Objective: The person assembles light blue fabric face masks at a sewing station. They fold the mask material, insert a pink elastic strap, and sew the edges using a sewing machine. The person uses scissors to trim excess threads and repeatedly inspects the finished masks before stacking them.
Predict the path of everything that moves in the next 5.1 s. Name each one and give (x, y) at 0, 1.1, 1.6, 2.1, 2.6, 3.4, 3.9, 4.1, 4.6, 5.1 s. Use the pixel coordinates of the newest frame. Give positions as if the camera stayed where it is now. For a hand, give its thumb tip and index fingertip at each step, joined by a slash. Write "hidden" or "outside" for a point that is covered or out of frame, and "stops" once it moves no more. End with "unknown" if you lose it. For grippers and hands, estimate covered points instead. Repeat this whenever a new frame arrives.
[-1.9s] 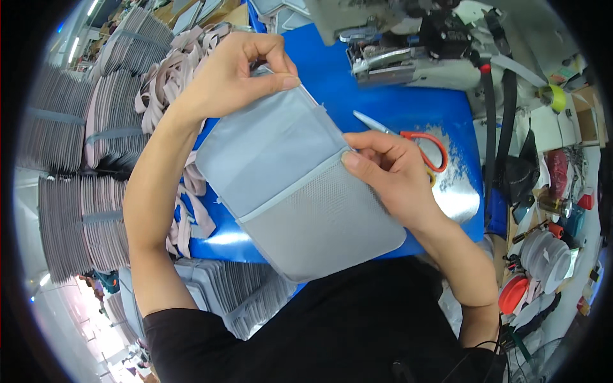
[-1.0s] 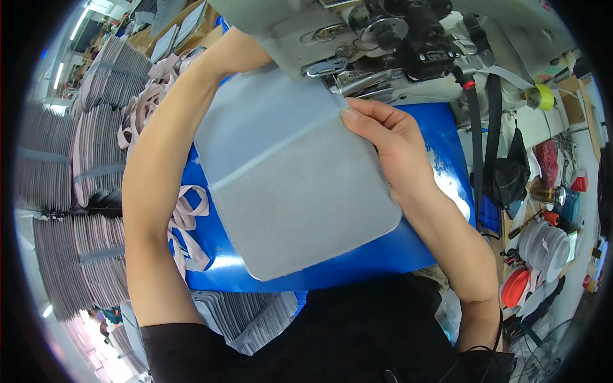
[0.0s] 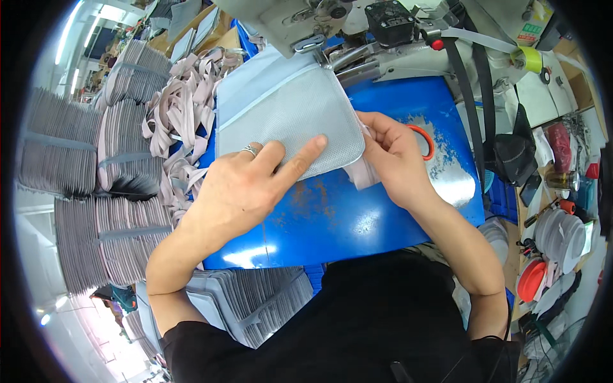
gray mesh-pocket panel with pink back: (285, 117) (312, 154) (287, 117) (286, 64) (318, 176) (294, 121) (289, 76) (284, 72) (287, 129) (302, 118)
pink fabric strap loop: (360, 172) (251, 99) (360, 163) (330, 126) (334, 148) (341, 186) (320, 144) (325, 142) (330, 161) (336, 183)
left hand: (274, 175)/(322, 140) (344, 116)/(339, 78) (287, 177)/(332, 138) (265, 96)/(305, 74) (337, 113)/(334, 86) (294, 191)/(339, 153) (268, 108)/(310, 84) (275, 99)/(307, 73) (357, 131)/(352, 94) (308, 159)/(306, 129)
right hand: (353, 131)/(341, 120) (337, 95)/(326, 91) (351, 117)/(337, 101) (338, 93)/(330, 85) (337, 97)/(331, 87) (355, 122)/(340, 106) (338, 94)/(330, 83) (335, 92)/(331, 83) (354, 118)/(349, 99) (341, 164)/(360, 155)

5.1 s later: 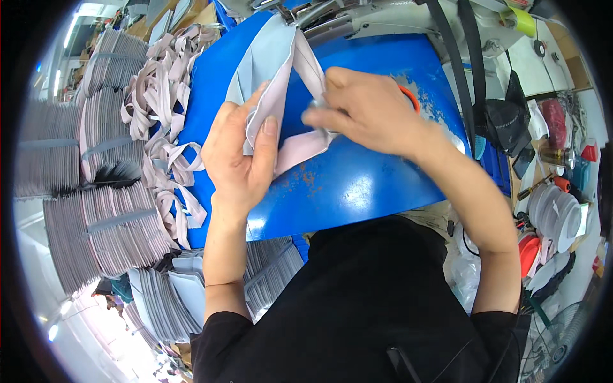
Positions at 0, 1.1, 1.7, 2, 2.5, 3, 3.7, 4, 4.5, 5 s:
gray mesh-pocket panel with pink back: (263, 77) (261, 82) (252, 85) (254, 85) (262, 93) (249, 59) (254, 60) (245, 83) (253, 107) (280, 113)
pink fabric strap loop: (306, 144) (318, 132) (312, 133) (316, 134) hidden hidden (283, 72) (286, 72) (299, 40) (352, 171)
red and yellow scissors: (407, 98) (403, 95) (393, 93) stops
left hand: (274, 120)/(268, 87) (296, 115)/(287, 84) (284, 121)/(273, 90) (287, 120)/(277, 89) (322, 140)/(337, 112) (298, 83)/(311, 59) (255, 73)/(281, 44) (250, 65)/(278, 40) (270, 64)/(280, 36) (303, 59)/(295, 45)
right hand: (313, 124)/(334, 114) (328, 113)/(333, 111) (317, 104)/(319, 93) (330, 63)/(333, 45) (337, 116)/(329, 102) (310, 68)/(302, 63) (295, 53)/(298, 48) (304, 53)/(304, 50) (298, 43)/(300, 48) (306, 45)/(302, 48)

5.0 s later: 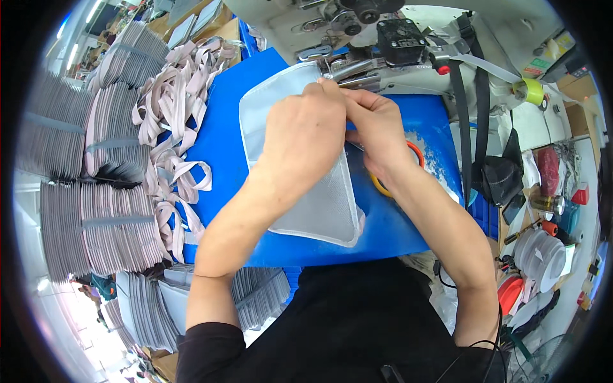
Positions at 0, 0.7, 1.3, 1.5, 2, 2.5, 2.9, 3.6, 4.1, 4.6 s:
gray mesh-pocket panel with pink back: (302, 158) (322, 163) (321, 154) (321, 155) (315, 155) (305, 138) (301, 110) (256, 125) (246, 156) (238, 162)
red and yellow scissors: (388, 163) (388, 163) (388, 163) (388, 163) (388, 163) (388, 163) (388, 163) (388, 163) (366, 167) (315, 174)
left hand: (332, 111)/(326, 95) (321, 125)/(336, 96) (311, 131)/(319, 104) (317, 120)/(328, 93) (319, 116)/(335, 88) (296, 135)/(300, 108) (252, 142)/(257, 130) (231, 167)/(232, 155) (221, 201)/(221, 189) (209, 210)/(207, 196)
right hand: (336, 97)/(330, 97) (346, 125)/(331, 110) (371, 102)/(361, 97) (436, 72)/(431, 78) (349, 162)/(342, 142) (347, 119)/(328, 107) (381, 94)/(376, 86) unknown

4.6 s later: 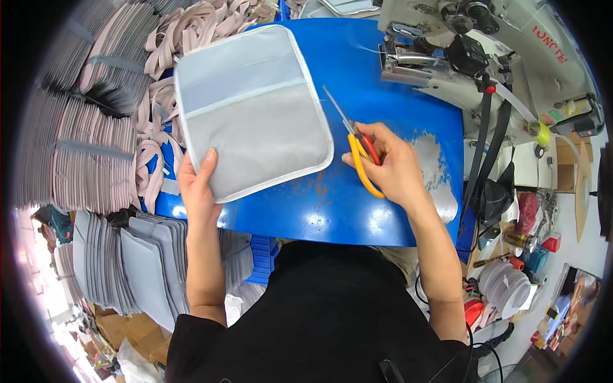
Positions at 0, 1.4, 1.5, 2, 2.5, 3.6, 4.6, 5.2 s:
gray mesh-pocket panel with pink back: (254, 113) (312, 179) (310, 180) (308, 187) (308, 187) (307, 153) (329, 117) hidden
red and yellow scissors: (354, 139) (447, 158) stops
plain light blue fabric panel: hidden (153, 281) (153, 281) (175, 243) (303, 182) (293, 212) (317, 168) (331, 121)
left hand: (211, 153)/(211, 139) (149, 247)/(151, 236) (154, 249)/(155, 241) (84, 186)/(88, 186) (219, 107)/(229, 95) (251, 165)/(248, 158) (282, 95)/(274, 94) (366, 31)/(368, 28)
right hand: (352, 163)/(366, 131) (349, 116)/(364, 116) (358, 113)/(367, 107) (346, 161)/(358, 122) (316, 154)/(330, 157) (346, 173)/(354, 165) (367, 157)/(366, 148) (390, 97)/(379, 103)

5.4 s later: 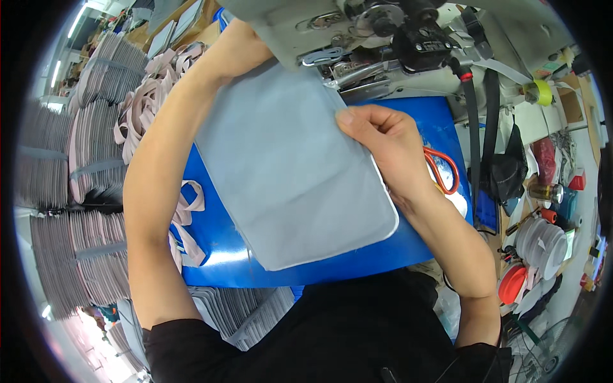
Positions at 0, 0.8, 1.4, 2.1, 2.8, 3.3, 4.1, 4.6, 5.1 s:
gray mesh-pocket panel with pink back: hidden (332, 168) (307, 153) (284, 140) (273, 141) (292, 175) (319, 184) hidden hidden
plain light blue fabric panel: (292, 163) (280, 113) (268, 110) (241, 83) (248, 109) (261, 104) (227, 112) (265, 162) (293, 161)
left hand: (312, 44)/(326, 26) (317, 164)/(315, 158) (331, 142)/(338, 137) (280, 114)/(281, 116) (302, 183)/(301, 179) (278, 138)/(319, 102) (282, 145)/(313, 100) (346, 126)/(351, 94) (350, 206)/(360, 197)
right hand: (341, 115)/(334, 122) (340, 124)/(347, 126) (338, 128)/(332, 128) (332, 95)/(331, 98) (325, 100)/(328, 106) (323, 119)/(321, 110) (331, 112)/(325, 96) (339, 128)/(329, 109) (361, 180)/(353, 158)

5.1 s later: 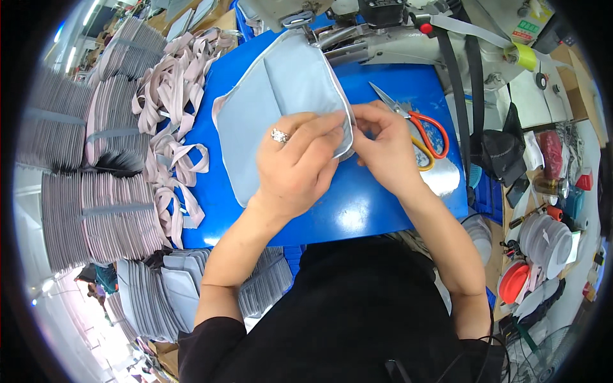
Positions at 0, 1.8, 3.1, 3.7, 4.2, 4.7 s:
gray mesh-pocket panel with pink back: hidden (271, 137) hidden hidden hidden (274, 119)
plain light blue fabric panel: (283, 110) (286, 63) (289, 121) (275, 111) (256, 69) (259, 56)
left hand: (332, 152)/(338, 138) (242, 79)/(296, 63) (346, 135)/(346, 95) (339, 159)/(349, 141) (310, 91)/(326, 68) (246, 101)/(291, 66)
right hand: (345, 133)/(339, 113) (318, 85)/(316, 74) (354, 140)/(347, 114) (348, 135)/(339, 129) (323, 73)/(317, 70) (311, 69)/(320, 63)

